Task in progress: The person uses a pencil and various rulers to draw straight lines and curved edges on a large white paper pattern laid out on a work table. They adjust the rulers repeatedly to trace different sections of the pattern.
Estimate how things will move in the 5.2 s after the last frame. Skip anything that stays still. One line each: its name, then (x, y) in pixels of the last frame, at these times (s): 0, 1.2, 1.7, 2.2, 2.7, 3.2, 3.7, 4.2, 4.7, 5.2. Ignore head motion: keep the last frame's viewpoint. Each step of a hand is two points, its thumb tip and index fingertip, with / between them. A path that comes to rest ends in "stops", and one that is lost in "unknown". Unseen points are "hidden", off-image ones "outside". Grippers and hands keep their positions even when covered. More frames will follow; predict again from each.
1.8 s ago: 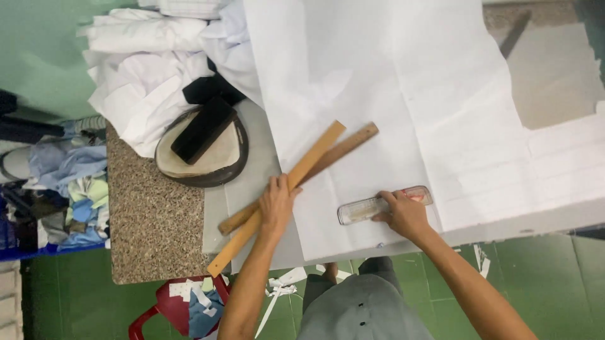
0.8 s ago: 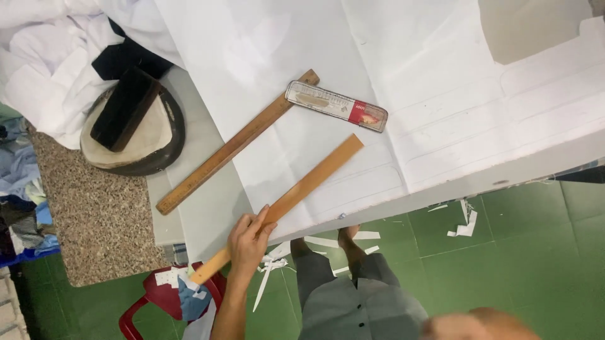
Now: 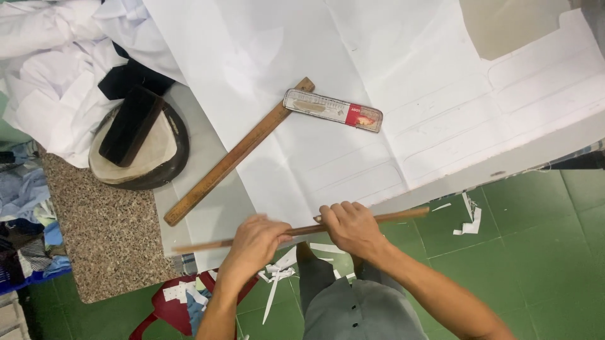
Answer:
light wooden ruler: (301, 231) (287, 189) (287, 186) (290, 184) (293, 183) (293, 183) (294, 184) (298, 203) (298, 202) (302, 200)
short yellow pencil: (319, 219) (404, 168) (400, 176) (344, 195) (291, 196) (289, 195) (287, 197) (347, 212) (331, 210) (296, 214)
left hand: (290, 238)/(289, 232) (280, 197)/(283, 183) (280, 196)/(283, 182) (282, 195)/(285, 181) (283, 195)/(284, 182) (282, 196)/(283, 182) (283, 196)/(283, 181) (287, 214)/(293, 200) stops
right hand: (325, 216)/(328, 214) (415, 155)/(405, 160) (407, 169)/(404, 166) (341, 199)/(345, 190) (293, 199)/(291, 196) (292, 199)/(290, 197) (292, 202)/(289, 201) (347, 213)/(345, 209) (331, 213)/(329, 209) (299, 218)/(296, 215)

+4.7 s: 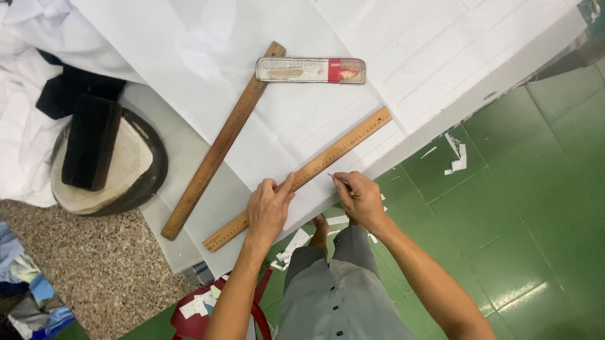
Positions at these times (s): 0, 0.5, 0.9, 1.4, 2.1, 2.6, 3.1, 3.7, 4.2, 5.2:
light wooden ruler: (298, 179) (301, 177) (301, 177) (249, 177) (219, 171) stops
red and white rounded template: (311, 71) (311, 71) (311, 71) (311, 71) (306, 78) (322, 136) (331, 135) (329, 138) stops
short yellow pencil: (336, 178) (300, 191) (301, 191) (312, 135) (327, 54) (330, 112) (358, 99) (365, 93) (368, 95) (369, 96)
left hand: (293, 193)/(294, 177) (292, 193)/(292, 178) (292, 192)/(294, 176) (249, 195)/(244, 182) (320, 207)/(291, 206) (356, 201)/(332, 187) (356, 172)/(330, 160) (349, 157)/(321, 148) stops
right hand: (336, 181)/(334, 177) (305, 195)/(300, 193) (305, 193)/(302, 191) (332, 169)/(326, 165) (332, 85)/(323, 56) (349, 130)/(328, 116) (371, 127)/(358, 103) (371, 120)/(362, 99) (371, 121)/(365, 101) (370, 123)/(366, 103)

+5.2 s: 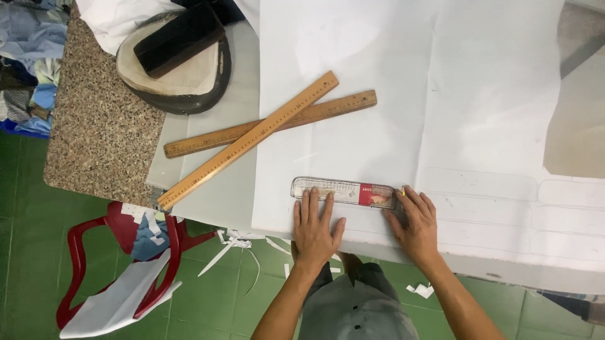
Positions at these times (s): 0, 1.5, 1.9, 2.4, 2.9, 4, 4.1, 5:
short yellow pencil: (403, 192) (391, 183) (389, 184) (393, 182) (289, 186) (390, 187) (400, 187) (299, 202)
left hand: (344, 218)/(332, 195) (344, 217)/(333, 193) (344, 217)/(333, 194) (342, 218)/(332, 195) (351, 221)/(332, 198) (354, 219)/(345, 191) (349, 216)/(344, 190) (301, 183)/(350, 191)
right hand: (386, 211)/(396, 195) (377, 206)/(384, 189) (375, 208)/(383, 187) (382, 198)/(386, 184) (289, 184)/(291, 184) (376, 184)/(374, 191) (407, 189)/(401, 190) (297, 207)/(298, 202)

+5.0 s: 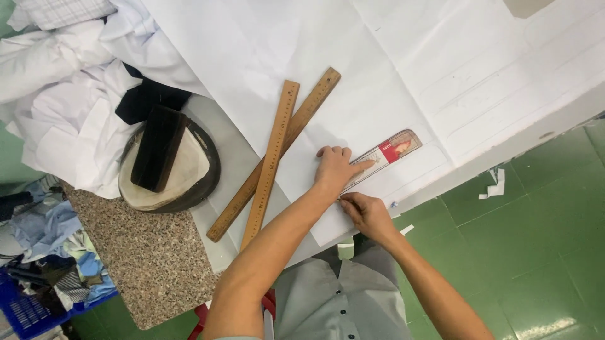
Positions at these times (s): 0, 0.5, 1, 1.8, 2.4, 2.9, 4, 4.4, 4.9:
red and white rounded template: (374, 161) (375, 159) (374, 159) (370, 168) (372, 162) (372, 160) (388, 180) stops
short yellow pencil: (341, 199) (342, 195) (427, 138) (329, 192) (354, 158) (422, 112) (442, 117) (428, 144) (427, 144)
left hand: (331, 183)/(375, 159) (332, 184)/(376, 159) (339, 189)/(363, 168) (384, 182)/(361, 174) (388, 179)/(370, 163) (395, 179)/(375, 161) (446, 218)/(431, 203) (409, 202)/(380, 190) (406, 202)/(378, 191)
right hand: (343, 204)/(341, 199) (345, 198)/(342, 195) (433, 143)/(431, 138) (331, 184)/(331, 186) (366, 149)/(372, 152) (435, 120)/(424, 114) (446, 142)/(439, 127) (428, 169)/(424, 153) (428, 169)/(424, 153)

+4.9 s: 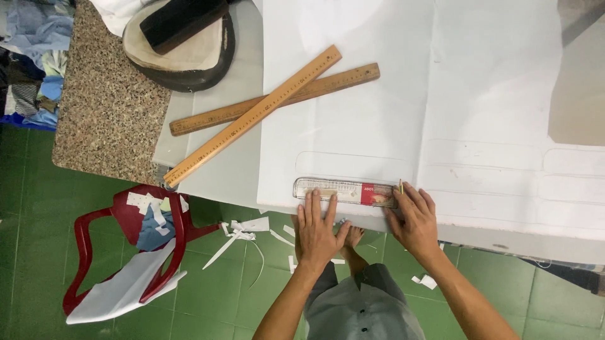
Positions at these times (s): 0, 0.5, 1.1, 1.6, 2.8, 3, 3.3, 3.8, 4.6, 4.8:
red and white rounded template: (346, 192) (345, 192) (346, 192) (345, 192) (331, 194) (338, 192) (337, 190) (349, 193) (351, 186) (373, 207)
short yellow pencil: (401, 187) (400, 187) (401, 185) (401, 185) (291, 190) (293, 181) (296, 189) (300, 203) (467, 233) (483, 252)
left hand: (350, 221)/(335, 195) (351, 222)/(335, 195) (351, 224)/(335, 196) (352, 227)/(334, 196) (354, 224)/(337, 190) (354, 223)/(340, 193) (348, 219)/(340, 194) (307, 190)/(347, 191) (331, 203)/(340, 183) (368, 203)/(362, 200)
right hand: (386, 208)/(393, 192) (386, 208)/(393, 192) (387, 207)/(393, 191) (387, 207)/(393, 191) (296, 185)/(299, 188) (305, 174)/(308, 179) (369, 182)/(370, 188) (305, 209)/(304, 202) (463, 242)/(467, 234) (483, 261)/(486, 254)

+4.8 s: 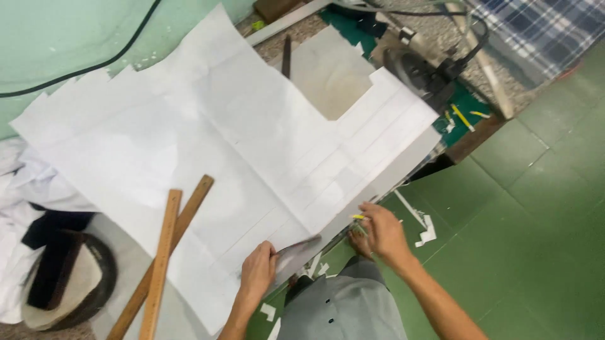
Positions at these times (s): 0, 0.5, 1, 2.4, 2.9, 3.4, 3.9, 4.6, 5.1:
light wooden ruler: (161, 274) (161, 274) (161, 274) outside (183, 339) (215, 267) stops
red and white rounded template: (286, 253) (475, 155) (490, 74) hidden hidden hidden hidden hidden hidden
short yellow pencil: (357, 217) (503, 155) (496, 89) (291, 201) (276, 208) (278, 202) (283, 211) stops
left hand: (279, 255)/(274, 257) (422, 175)/(418, 155) (347, 208)/(337, 194) outside (178, 338)/(187, 337) (223, 288)/(234, 290) (216, 270)/(179, 294) stops
right hand: (360, 223)/(362, 216) (493, 155)/(494, 159) (483, 92)/(483, 93) (290, 205)/(292, 201) (278, 212)/(279, 208) (278, 227)/(266, 209) (286, 219)/(276, 221) (290, 222)/(279, 221) (292, 215)/(279, 221)

